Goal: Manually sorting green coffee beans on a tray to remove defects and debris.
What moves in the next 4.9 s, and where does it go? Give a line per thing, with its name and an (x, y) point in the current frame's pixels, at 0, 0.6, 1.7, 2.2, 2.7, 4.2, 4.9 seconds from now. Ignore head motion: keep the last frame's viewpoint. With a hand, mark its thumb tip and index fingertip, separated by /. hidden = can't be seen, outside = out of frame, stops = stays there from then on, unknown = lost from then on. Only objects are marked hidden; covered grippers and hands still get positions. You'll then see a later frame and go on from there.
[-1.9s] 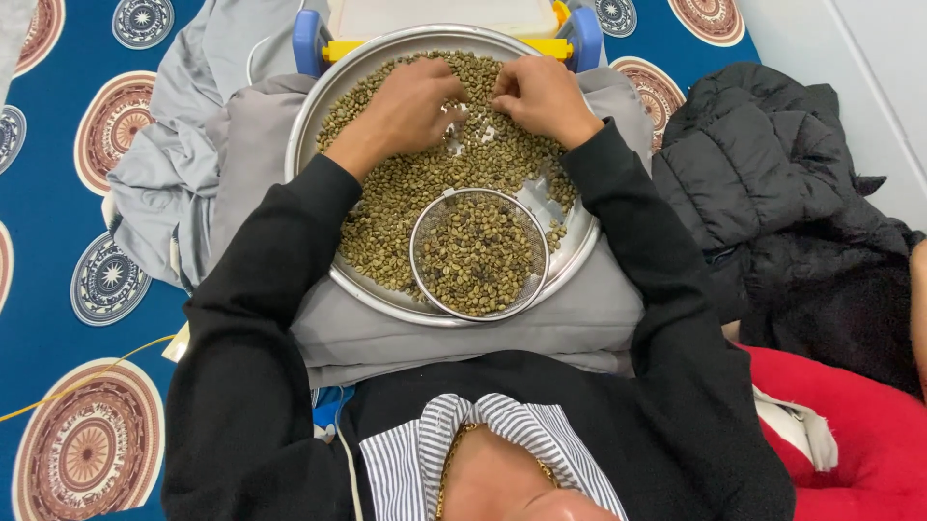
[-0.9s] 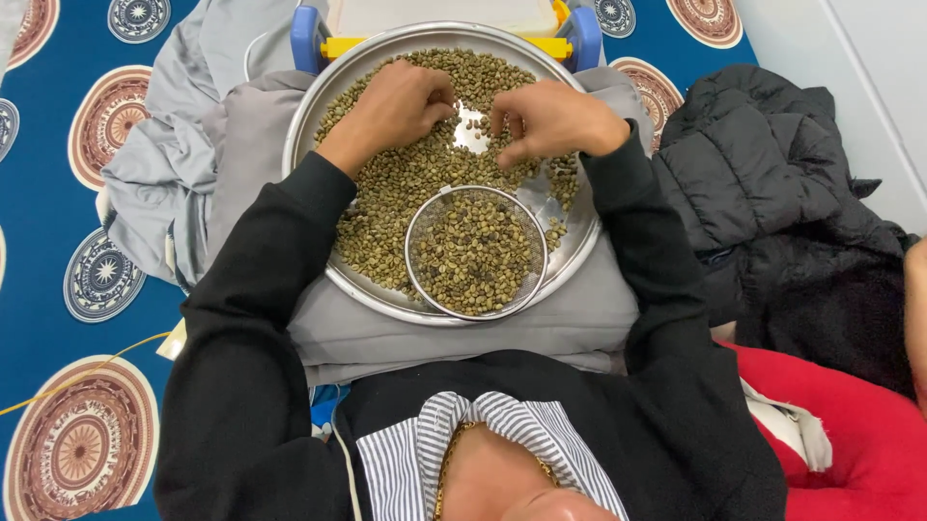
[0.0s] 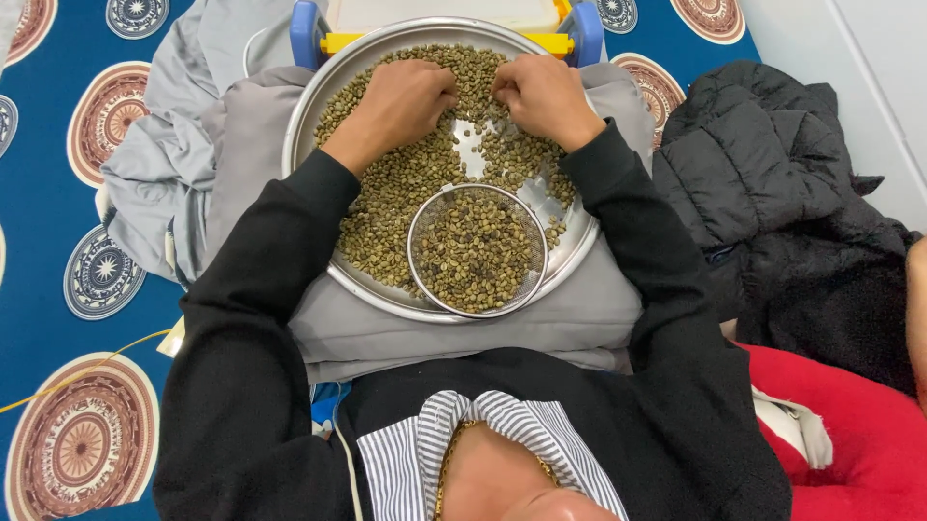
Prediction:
left hand: (450, 95)/(446, 97) (485, 141)/(494, 115) (443, 94)/(442, 100) (449, 86)/(441, 85) (442, 102)/(437, 104) (467, 108)/(462, 110) (443, 90)/(444, 92)
right hand: (507, 93)/(501, 92) (504, 84)/(507, 84) (481, 113)/(489, 107) (489, 95)/(489, 90) (480, 102)/(476, 85) (485, 94)/(483, 89) (467, 135)/(472, 127)

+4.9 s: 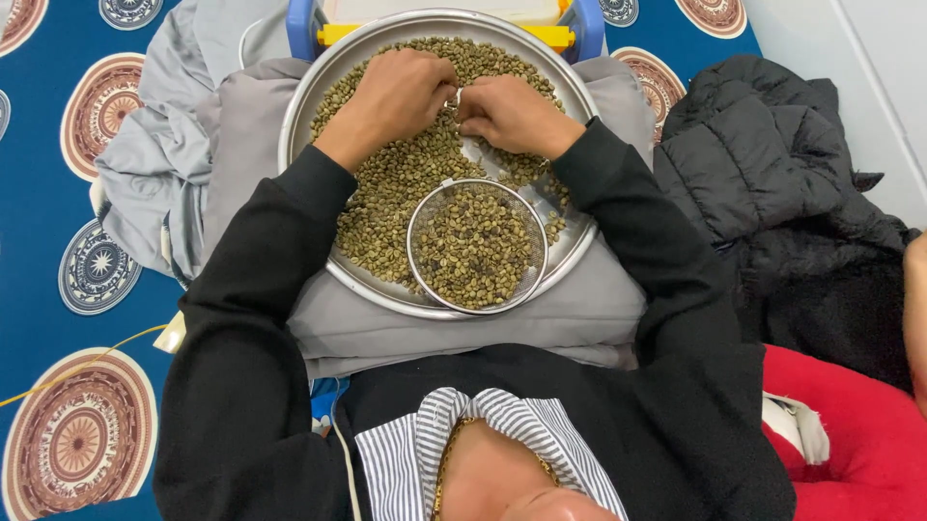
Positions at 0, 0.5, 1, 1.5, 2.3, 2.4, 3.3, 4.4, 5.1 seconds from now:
left hand: (442, 84)/(443, 87) (487, 185)/(501, 184) (448, 103)/(437, 102) (443, 122)/(432, 98) (446, 80)/(435, 82) (449, 85)/(439, 88) (445, 77)/(439, 77) (449, 103)/(450, 103) (498, 203)/(506, 200)
right hand: (467, 130)/(471, 122) (486, 105)/(486, 101) (489, 113)/(492, 108) (498, 140)/(499, 94) (489, 93)/(488, 89) (488, 93)/(488, 87) (489, 91)/(493, 90) (476, 109)/(489, 104) (469, 120)/(466, 106)

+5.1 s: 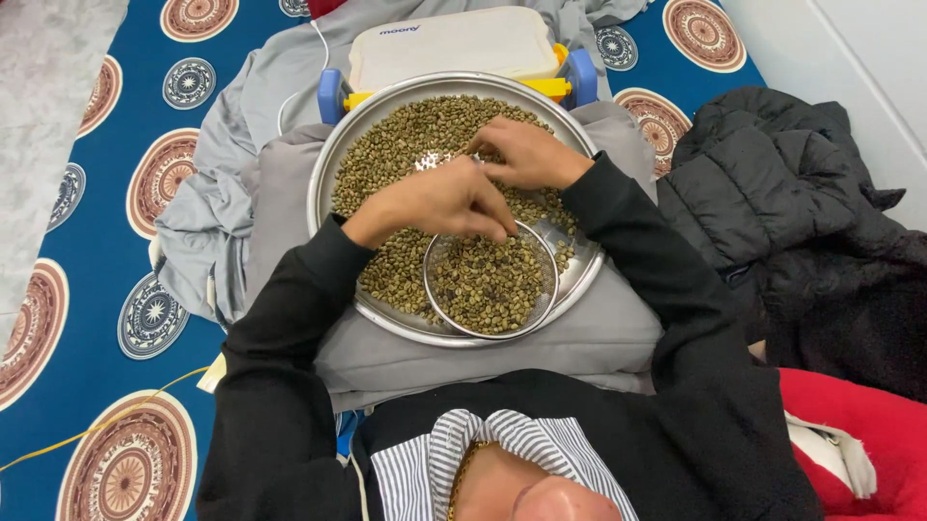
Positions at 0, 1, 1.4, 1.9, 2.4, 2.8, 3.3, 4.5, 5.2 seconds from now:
left hand: (504, 236)/(512, 233) (453, 186)/(449, 168) (458, 147)/(457, 145) (455, 144)/(454, 149) (451, 143)/(450, 147) (454, 145)/(458, 149) (453, 148)/(448, 145) (473, 182)/(465, 162) (456, 149)/(455, 151)
right hand: (478, 163)/(475, 151) (488, 165)/(494, 159) (488, 165)/(493, 161) (476, 168)/(484, 172) (474, 186)/(483, 144) (486, 161)/(486, 159) (492, 155)/(491, 154) (473, 175)/(486, 137) (488, 157)/(492, 154)

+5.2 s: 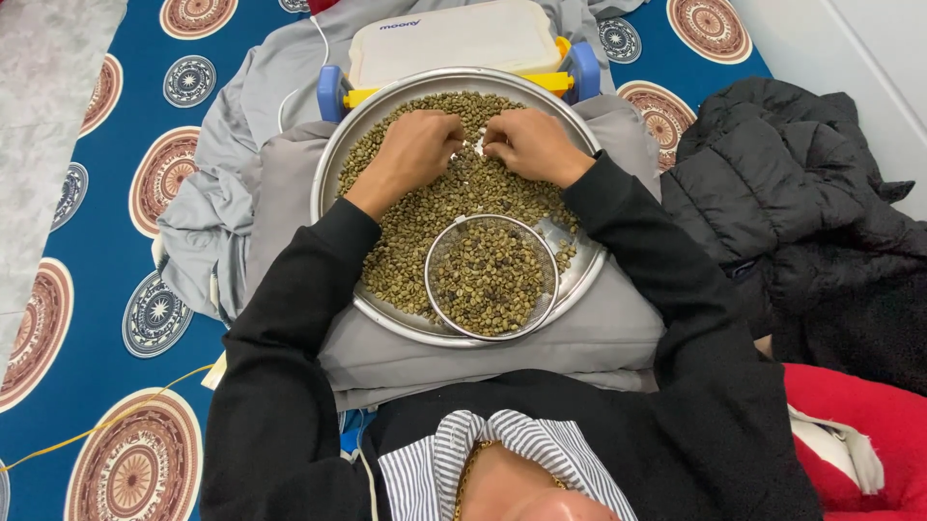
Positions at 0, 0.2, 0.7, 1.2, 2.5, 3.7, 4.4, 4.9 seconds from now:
left hand: (456, 141)/(455, 143) (454, 141)/(452, 144) (460, 170)/(454, 163) (455, 141)/(459, 139) (445, 136)/(447, 136) (455, 125)/(441, 132) (458, 182)/(449, 163) (442, 134)/(441, 132)
right hand: (489, 148)/(493, 146) (488, 149)/(493, 148) (490, 145)/(490, 142) (490, 146)/(489, 142) (497, 232)/(487, 231) (487, 133)/(495, 136) (504, 137)/(503, 131) (503, 132)/(505, 123)

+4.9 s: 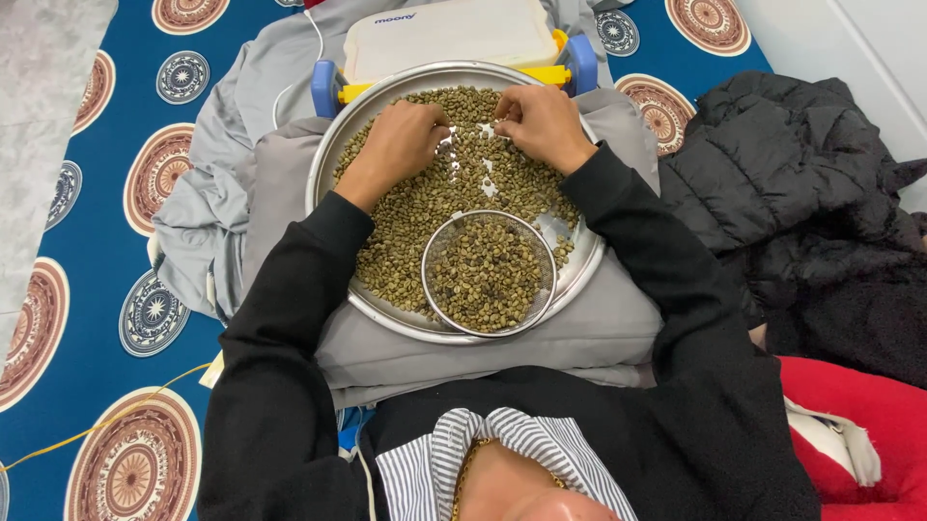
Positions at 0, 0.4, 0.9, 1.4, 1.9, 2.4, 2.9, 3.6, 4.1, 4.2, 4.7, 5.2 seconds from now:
left hand: (440, 132)/(440, 130) (439, 132)/(436, 127) (440, 171)/(441, 164) (456, 129)/(454, 135) (462, 191)/(451, 155) (452, 134)/(450, 140) (452, 134)/(447, 136) (468, 169)/(461, 162) (441, 131)/(449, 126) (450, 153)/(446, 144) (442, 133)/(446, 136) (460, 152)/(461, 150)
right hand: (502, 129)/(505, 120) (495, 120)/(498, 116) (486, 143)/(489, 138) (490, 136)/(497, 134) (475, 183)/(477, 151) (488, 140)/(492, 137) (473, 170)/(470, 157) (495, 223)/(481, 220) (488, 185)/(483, 169) (493, 168)/(489, 158) (497, 142)/(497, 132) (501, 152)/(501, 149)

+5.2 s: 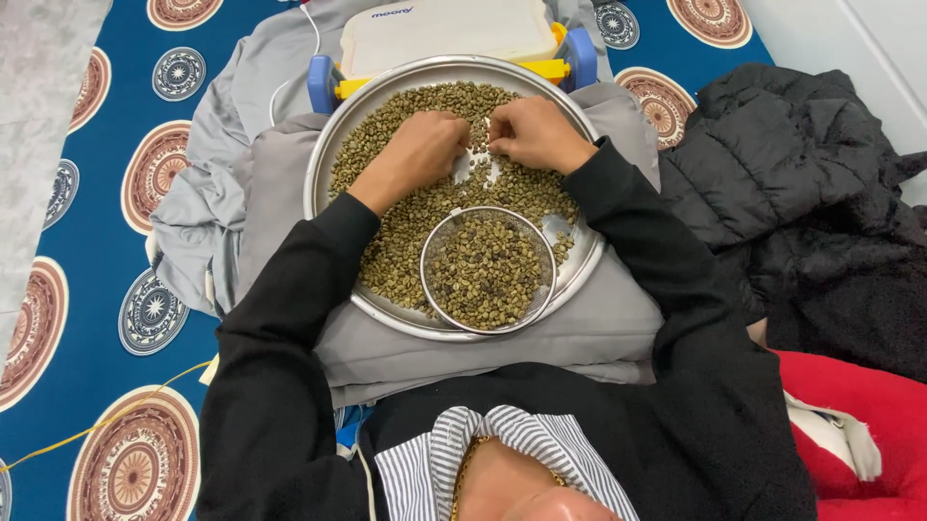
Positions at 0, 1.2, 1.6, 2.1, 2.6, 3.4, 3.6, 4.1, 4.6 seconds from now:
left hand: (457, 148)/(458, 146) (453, 136)/(454, 136) (452, 134)/(449, 134) (450, 145)/(455, 147) (471, 145)/(463, 145) (457, 133)/(436, 138) (459, 131)/(446, 130) (455, 132)/(446, 136) (435, 154)/(419, 145)
right hand: (498, 147)/(498, 145) (492, 141)/(491, 143) (495, 136)/(491, 130) (498, 141)/(493, 137) (478, 156)/(476, 151) (485, 124)/(487, 121) (482, 134)/(484, 124) (475, 155)/(470, 149) (515, 187)/(515, 113)

